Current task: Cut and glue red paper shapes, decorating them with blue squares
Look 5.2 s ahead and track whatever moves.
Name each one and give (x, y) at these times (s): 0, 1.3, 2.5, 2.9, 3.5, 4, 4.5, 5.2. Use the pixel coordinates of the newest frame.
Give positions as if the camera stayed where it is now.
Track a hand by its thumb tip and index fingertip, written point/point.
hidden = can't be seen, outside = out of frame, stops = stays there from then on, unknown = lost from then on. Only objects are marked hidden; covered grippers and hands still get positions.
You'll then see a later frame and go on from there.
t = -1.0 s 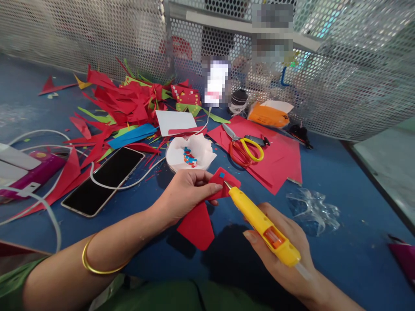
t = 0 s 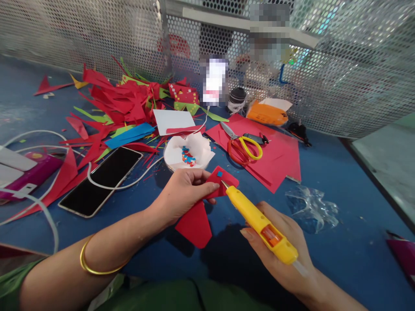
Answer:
red paper cutout: (200, 206) (199, 207) (200, 206) (199, 207) (200, 206) (201, 206) (204, 206) (139, 176)
yellow hot glue gun: (262, 225) (264, 224) (265, 223) (264, 224) (265, 224) (330, 211) (360, 205) (319, 199)
left hand: (222, 184)/(219, 188) (222, 185)/(219, 188) (221, 185)/(218, 188) (221, 184)/(218, 188) (221, 184)/(218, 187) (222, 186)/(218, 189) (226, 186)/(219, 187) (150, 145)/(153, 147)
right hand: (242, 224)/(257, 235) (243, 223)/(261, 236) (244, 222)/(262, 236) (243, 223)/(264, 237) (244, 224)/(261, 236) (300, 210)/(281, 207) (334, 210)/(337, 200) unknown

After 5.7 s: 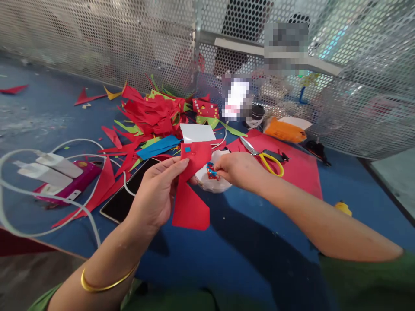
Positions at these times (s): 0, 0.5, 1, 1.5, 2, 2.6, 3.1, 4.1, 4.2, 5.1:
red paper cutout: (187, 186) (188, 188) (186, 186) (204, 201) (237, 223) (246, 228) (241, 226) (236, 226) (236, 225) (241, 229)
small blue paper square: hidden hidden (217, 162) (252, 174) (272, 203) (270, 203) (267, 203) (255, 209) (255, 210) (266, 205)
left hand: (191, 161)/(190, 164) (193, 162)/(191, 165) (192, 161)/(189, 163) (218, 175)/(217, 177) (262, 202)/(256, 196) (265, 215)/(250, 200) (255, 213)/(258, 214) (256, 211)/(253, 215) (256, 211)/(253, 215) (263, 217)/(251, 221)
right hand: (220, 170)/(218, 174) (217, 170)/(219, 175) (223, 163)/(219, 168) (255, 172)/(251, 174) (275, 202)/(270, 204) (275, 202)/(270, 204) (272, 202)/(268, 204) (260, 211)/(256, 212) (260, 210)/(256, 211) (268, 204)/(268, 206)

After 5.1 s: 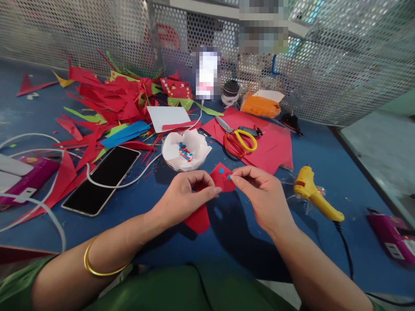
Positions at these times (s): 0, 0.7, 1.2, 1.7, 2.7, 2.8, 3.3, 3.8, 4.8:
small blue paper square: (230, 177) (220, 183) (220, 184) (220, 184) (223, 184) (223, 183) (223, 184) (221, 181) (218, 175)
left hand: (224, 188)/(214, 194) (221, 185)/(218, 187) (221, 185)/(218, 189) (222, 185)/(218, 190) (220, 185)/(217, 191) (219, 183)/(216, 190) (219, 185)/(217, 192) (219, 187)/(217, 193) (218, 184)/(214, 185)
right hand: (231, 176)/(232, 178) (224, 182)/(224, 187) (223, 182)/(225, 188) (223, 183)/(226, 188) (226, 180)/(229, 172) (228, 180)/(228, 173) (224, 184)/(225, 176) (295, 166)/(300, 152) unknown

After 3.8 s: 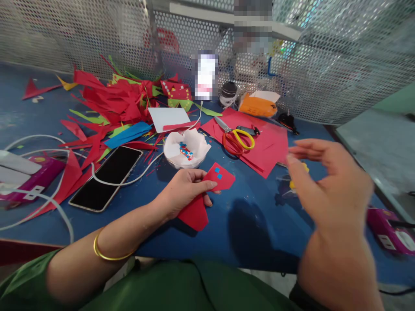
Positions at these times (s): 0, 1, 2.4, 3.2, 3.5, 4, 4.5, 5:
red paper cutout: (199, 200) (199, 195) (197, 191) stops
yellow hot glue gun: (300, 177) hidden (254, 206) stops
small blue paper square: (220, 176) (216, 171) (213, 166) stops
left hand: (217, 183)/(216, 188) (216, 179)/(213, 180) (213, 174)/(212, 177) stops

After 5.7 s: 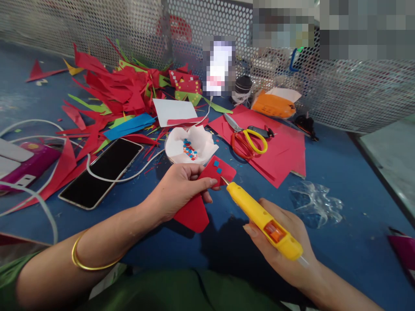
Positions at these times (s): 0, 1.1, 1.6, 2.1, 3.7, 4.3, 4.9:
red paper cutout: (198, 198) (199, 198) (198, 197) (198, 198) (140, 194) (137, 186) (137, 188)
yellow hot glue gun: (264, 222) (268, 221) (283, 219) (296, 190) hidden (322, 190) (322, 190)
small blue paper square: (219, 171) (219, 170) (219, 171) (220, 171) (162, 156) (156, 153) (157, 153)
left hand: (219, 179)/(218, 185) (218, 178)/(218, 184) (218, 180)/(217, 184) (218, 181)/(216, 185) (162, 167)/(165, 168) (158, 163)/(159, 168) (157, 162)/(159, 167)
right hand: (243, 220)/(264, 234) (246, 220)/(263, 232) (256, 216)/(265, 229) (271, 196)/(276, 194) unknown

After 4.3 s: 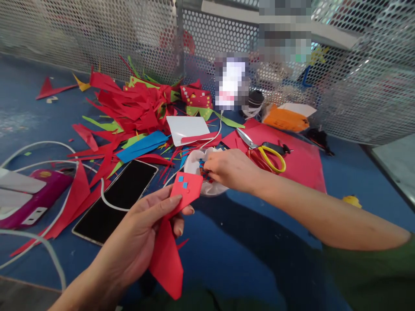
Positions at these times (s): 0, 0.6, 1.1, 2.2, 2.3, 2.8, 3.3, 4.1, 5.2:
red paper cutout: (169, 228) (169, 229) (168, 228) (179, 217) (179, 214) (195, 221) (247, 230) (250, 228) (245, 231)
small blue paper square: (185, 185) (185, 184) (184, 185) (190, 172) (190, 171) (211, 177) (275, 199) (275, 204) (269, 203)
tiny dark paper square: hidden hidden hidden hidden hidden (250, 170) (289, 207) (280, 206) (265, 216)
left hand: (188, 198)/(188, 201) (187, 197)/(188, 200) (186, 197)/(187, 201) (194, 185)/(191, 184) (195, 183)/(192, 183) (216, 192)/(211, 188) (274, 208)/(270, 210) (268, 223)/(262, 220) (268, 219)/(264, 219)
right hand: (211, 170)/(210, 175) (212, 169)/(211, 174) (212, 163)/(208, 167) (222, 163)/(222, 166) (221, 161)/(220, 164) (253, 169)/(250, 173) (291, 208)/(288, 208) (283, 204)/(278, 205) (272, 213)/(270, 217)

